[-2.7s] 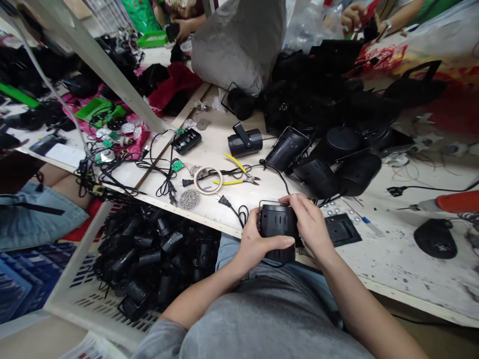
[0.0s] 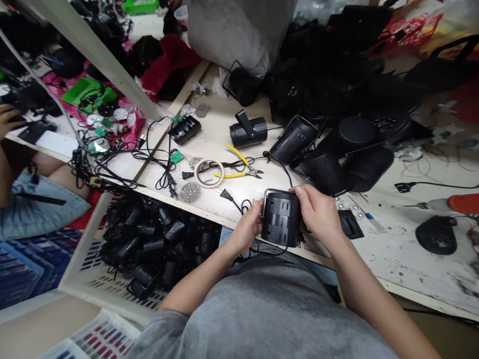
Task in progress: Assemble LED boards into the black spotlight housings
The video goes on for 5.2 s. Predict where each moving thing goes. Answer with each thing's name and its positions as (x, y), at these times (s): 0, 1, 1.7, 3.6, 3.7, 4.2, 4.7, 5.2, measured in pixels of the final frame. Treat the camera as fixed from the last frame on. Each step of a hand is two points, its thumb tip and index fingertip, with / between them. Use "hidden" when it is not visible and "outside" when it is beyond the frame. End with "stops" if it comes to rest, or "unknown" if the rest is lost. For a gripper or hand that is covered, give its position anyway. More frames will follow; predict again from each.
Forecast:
left hand: (259, 197)/(280, 197) (296, 226)/(269, 187) (228, 155)/(235, 157) (260, 208)/(252, 200) (260, 209)/(253, 202) (262, 208)/(254, 204) (273, 198)/(267, 197) (276, 202)/(271, 199)
right hand: (297, 186)/(288, 193) (297, 184)/(289, 191) (282, 182)/(282, 192) (342, 191)/(349, 199) (343, 192)/(348, 198) (346, 192)/(355, 197) (346, 213)/(343, 214) (311, 230)/(317, 225)

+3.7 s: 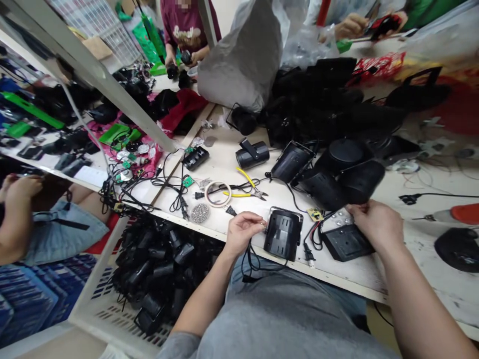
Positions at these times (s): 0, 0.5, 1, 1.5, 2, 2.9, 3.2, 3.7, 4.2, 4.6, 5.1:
black spotlight housing with cord: (283, 234) (283, 234) (284, 234) (287, 233) (288, 233) (286, 233) (285, 234) (286, 233) (284, 232) (288, 234) (290, 226)
left hand: (266, 226)/(259, 220) (268, 225)/(260, 222) (278, 216)/(272, 214) (281, 219)/(276, 217) (289, 229)/(274, 205) (290, 235)/(275, 211) (290, 234)/(274, 211) (291, 235)/(275, 212) (290, 234)/(274, 211) (294, 261)/(269, 217) (287, 255)/(276, 218)
right hand: (349, 207)/(355, 213) (351, 206)/(360, 211) (348, 227)/(348, 228) (318, 247)/(322, 240) (312, 248)/(317, 235) (310, 245)/(313, 233) (312, 247)/(314, 237) (307, 248)/(305, 250) (296, 252)/(299, 253) (302, 245)/(307, 251) (276, 238)/(274, 244)

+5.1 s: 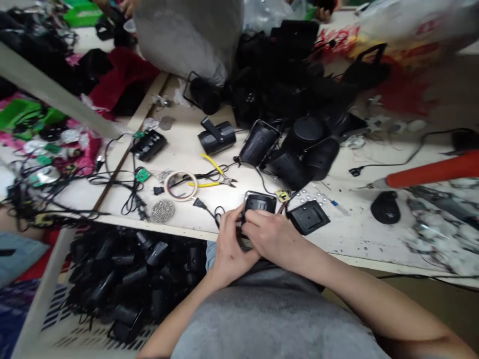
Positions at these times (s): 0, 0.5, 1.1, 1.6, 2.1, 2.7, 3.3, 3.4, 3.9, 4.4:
left hand: (258, 241)/(245, 206) (260, 234)/(247, 203) (262, 228)/(244, 202) (275, 216)/(257, 183) (271, 220)/(256, 189) (270, 220)/(257, 189) (270, 220)/(257, 189) (270, 220)/(257, 189) (272, 222)/(258, 190) (274, 226)/(253, 191)
right hand: (246, 227)/(244, 233) (253, 229)/(252, 237) (331, 178)/(333, 175) (330, 183)/(331, 185) (304, 214)/(299, 208) (293, 217)/(285, 212) (289, 217)/(286, 219) (288, 217)/(286, 219) (275, 211)/(278, 214) (269, 211)/(275, 213)

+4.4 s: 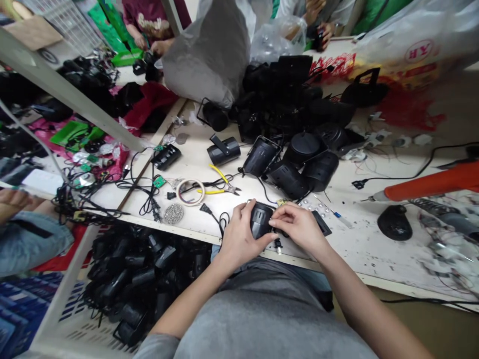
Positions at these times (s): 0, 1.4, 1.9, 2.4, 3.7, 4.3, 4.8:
black spotlight housing with cord: (262, 220) outside (65, 172) hidden (94, 185) stops
black spotlight housing shell: (261, 157) (261, 157) (261, 157) (261, 157) (243, 155) (235, 176) (189, 158)
left hand: (273, 233)/(254, 199) outside (81, 180)/(53, 170) unknown

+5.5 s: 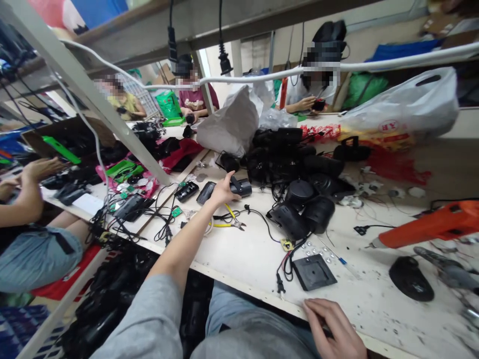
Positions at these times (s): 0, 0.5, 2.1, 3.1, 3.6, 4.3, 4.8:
black spotlight housing with bracket: (240, 187) (213, 146) (260, 257) (261, 257) (263, 252) (271, 249) (271, 248)
orange electric screwdriver: (430, 225) (430, 225) (430, 225) (443, 225) (341, 228) (322, 256) (315, 269)
left hand: (240, 198)/(234, 172) (217, 153)/(192, 131) (269, 271)/(262, 231) (277, 260)/(258, 231) (261, 270)/(256, 239) (276, 259)/(267, 235) (276, 260)/(267, 237)
right hand: (310, 308)/(304, 308) (311, 297)/(304, 299) (263, 250)/(262, 233) (373, 219)/(450, 210) (390, 260)/(329, 202) (340, 282)/(291, 234) (317, 280)/(283, 243)

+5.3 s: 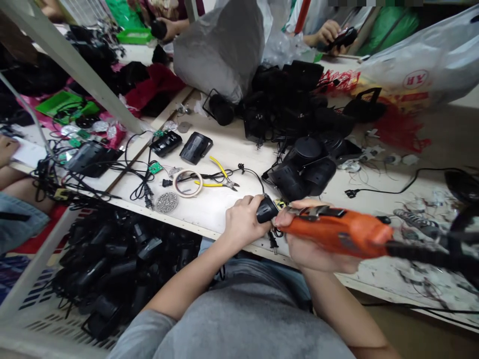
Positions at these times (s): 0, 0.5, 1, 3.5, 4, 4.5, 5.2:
black spotlight housing with bracket: (266, 209) (267, 216) (266, 217) (257, 220) (259, 223) (256, 221) (253, 216)
orange electric screwdriver: (337, 230) (321, 195) (312, 194) (300, 253) (372, 260) (409, 226) (441, 197)
left hand: (269, 221)/(263, 200) (271, 225)/(259, 208) (269, 226)/(259, 208) (256, 237)/(244, 217) (261, 236)/(243, 217) (258, 242)/(241, 219) (243, 239)/(236, 209)
right hand: (325, 240)/(288, 202) (339, 201)/(282, 176) (340, 211)/(290, 182) (305, 267)/(267, 234) (419, 303)/(315, 219) unknown

